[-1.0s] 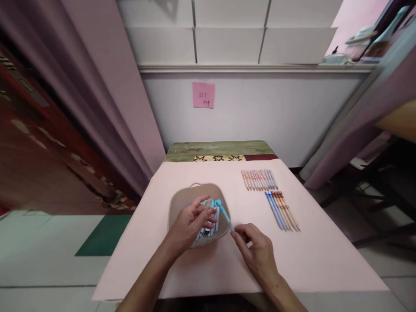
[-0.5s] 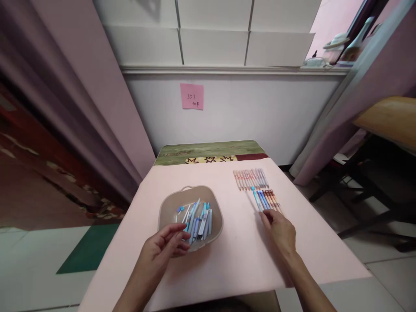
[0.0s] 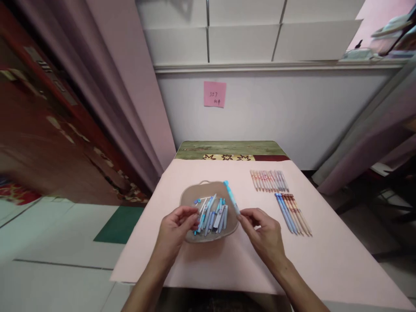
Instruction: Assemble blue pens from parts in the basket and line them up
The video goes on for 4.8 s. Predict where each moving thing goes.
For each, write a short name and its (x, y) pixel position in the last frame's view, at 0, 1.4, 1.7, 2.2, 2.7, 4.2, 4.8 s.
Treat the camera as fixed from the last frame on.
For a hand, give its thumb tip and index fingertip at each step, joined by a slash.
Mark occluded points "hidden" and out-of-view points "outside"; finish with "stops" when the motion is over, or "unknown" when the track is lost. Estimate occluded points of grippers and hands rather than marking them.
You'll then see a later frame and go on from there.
light blue pen with turquoise top: (232, 198) (200, 203) (199, 212) (204, 220) (202, 207) stops
pale blue pen front barrel: hidden hidden hidden hidden hidden (215, 185) (173, 192)
left hand: (199, 215)/(198, 212) (181, 217)/(182, 215) (183, 219)/(183, 216) (190, 208)/(190, 207) (179, 208)/(174, 204) (212, 185)/(212, 186) (172, 193)/(174, 189)
right hand: (241, 218)/(241, 219) (211, 211)/(213, 213) (211, 217)/(212, 218) (210, 213)/(212, 213) (233, 205)/(236, 206) (248, 190)/(246, 194) (213, 185)/(214, 189)

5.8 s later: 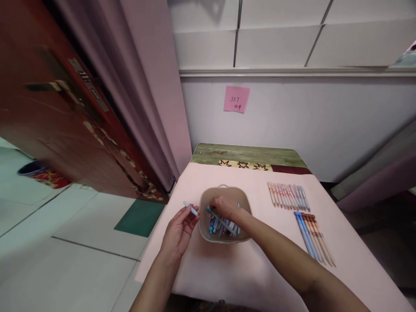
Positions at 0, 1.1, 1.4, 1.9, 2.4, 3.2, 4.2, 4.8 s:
pale blue pen front barrel: (191, 208) (209, 211) (209, 216) (217, 197) (216, 198) (215, 201) (200, 226) (203, 230)
blue pen upper barrel with turquoise clicker: hidden hidden hidden hidden hidden (226, 202) (217, 222) (220, 227)
small white pen plunger: hidden (234, 213) (232, 220) (262, 210) (269, 211) (265, 213) (230, 230) (231, 234)
left hand: (189, 210)/(192, 206) (213, 213)/(212, 211) (212, 217)/(210, 215) (222, 204)/(224, 203) (240, 211)/(236, 208) (228, 201)/(227, 206) (217, 221)/(216, 223) (221, 228)/(220, 229)

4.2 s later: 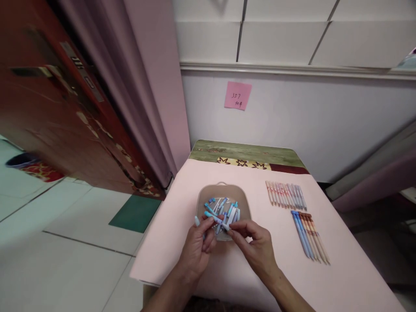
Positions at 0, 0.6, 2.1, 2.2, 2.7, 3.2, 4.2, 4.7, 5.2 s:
pale blue pen front barrel: (198, 223) (201, 228) (204, 228) (204, 228) (201, 227) (200, 227) (205, 233) (205, 235) (207, 237)
blue pen upper barrel with turquoise clicker: (216, 219) (218, 224) (222, 224) (222, 225) (216, 221) (214, 219) (220, 228) stops
small white pen plunger: (229, 227) (229, 232) (233, 231) (233, 231) (250, 217) (252, 215) (231, 233) (230, 235) (228, 232)
left hand: (215, 219)/(215, 220) (219, 225)/(218, 226) (222, 225)/(217, 227) (222, 225)/(216, 226) (218, 222)/(211, 222) (215, 220)/(211, 223) (224, 230)/(221, 228) stops
right hand: (230, 232)/(229, 230) (231, 235)/(230, 234) (235, 234)/(233, 232) (235, 235)/(233, 233) (257, 219)/(255, 221) (257, 219)/(256, 214) (234, 236)/(232, 234) (235, 240)/(231, 240) (232, 238)/(229, 236)

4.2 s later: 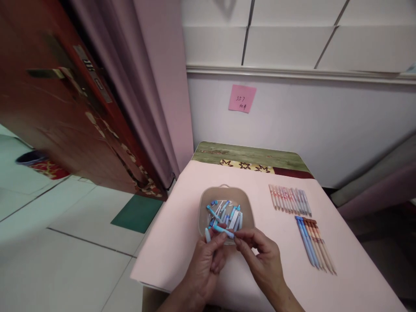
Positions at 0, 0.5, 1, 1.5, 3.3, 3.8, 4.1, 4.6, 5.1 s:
pale blue pen front barrel: (208, 236) (208, 238) (210, 240) (193, 234) (194, 238) (190, 239) (190, 238) (194, 236) (196, 239)
blue pen upper barrel with turquoise clicker: (224, 231) (224, 234) (223, 232) (204, 220) (205, 226) (201, 226) (201, 225) (205, 223) (207, 226)
left hand: (227, 234)/(225, 232) (227, 237)/(223, 237) (225, 235)/(224, 234) (203, 223)/(206, 221) (206, 226)/(205, 232) (201, 226)/(202, 230) (201, 225)/(201, 230) (205, 224)/(207, 228) (208, 226)/(208, 232)
right hand: (238, 241)/(235, 238) (239, 245)/(235, 244) (236, 242)/(233, 240) (264, 215)/(262, 212) (244, 208)/(245, 211) (236, 212)/(236, 213) (234, 212)/(234, 212) (225, 217)/(223, 218) (219, 232)/(214, 232)

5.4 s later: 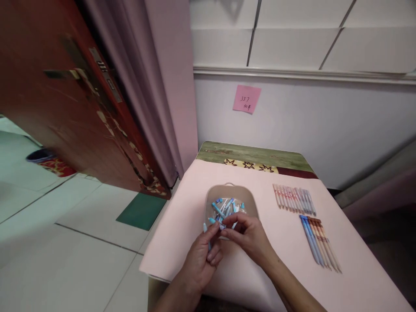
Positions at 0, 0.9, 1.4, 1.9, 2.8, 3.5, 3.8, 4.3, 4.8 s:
pale blue pen front barrel: (207, 234) (194, 231) (195, 235) (195, 235) (199, 232) (200, 230) (203, 230) (206, 233) (208, 238)
blue pen upper barrel with turquoise clicker: (217, 224) (202, 217) (204, 220) (203, 220) (207, 218) (198, 210) (203, 211) (206, 211) (213, 215)
white ink refill: hidden hidden hidden (234, 210) (249, 212) (239, 236) (230, 251) (223, 260) (214, 252)
left hand: (219, 224)/(218, 228) (202, 216)/(203, 221) (205, 220)/(205, 224) (204, 219)/(204, 224) (211, 218)/(213, 226) (200, 208)/(206, 206) (203, 208)/(211, 207) (206, 211)/(210, 208) (213, 216)/(217, 214)
right hand: (222, 231)/(223, 226) (254, 203)/(252, 204) (235, 214)/(236, 209) (235, 207)/(234, 211) (248, 209)/(245, 207) (238, 240)/(236, 234) (231, 254)/(226, 250) (223, 258)/(215, 255) (221, 243)/(213, 234)

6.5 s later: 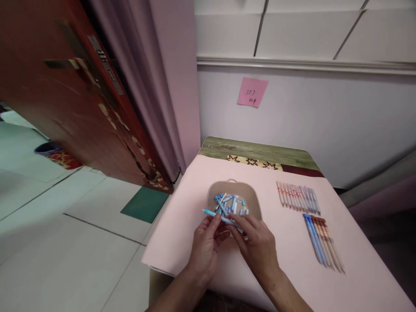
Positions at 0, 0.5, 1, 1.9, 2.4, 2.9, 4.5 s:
pale blue pen front barrel: (237, 226) (239, 226) (238, 226) (244, 241) (249, 262) (247, 272) (276, 211)
blue pen upper barrel with turquoise clicker: (215, 215) (214, 215) (215, 213) (226, 221) (234, 246) (235, 255) (266, 187)
left hand: (223, 216)/(223, 215) (220, 215)/(221, 215) (222, 215)/(223, 214) (235, 226)/(238, 227) (228, 233)/(229, 237) (232, 241)/(233, 249) (245, 200)/(247, 199)
right hand: (233, 226)/(230, 215) (238, 226)/(238, 228) (240, 228)/(240, 230) (244, 243)/(240, 248) (249, 270)/(246, 272) (247, 279)/(243, 277) (271, 196)/(268, 197)

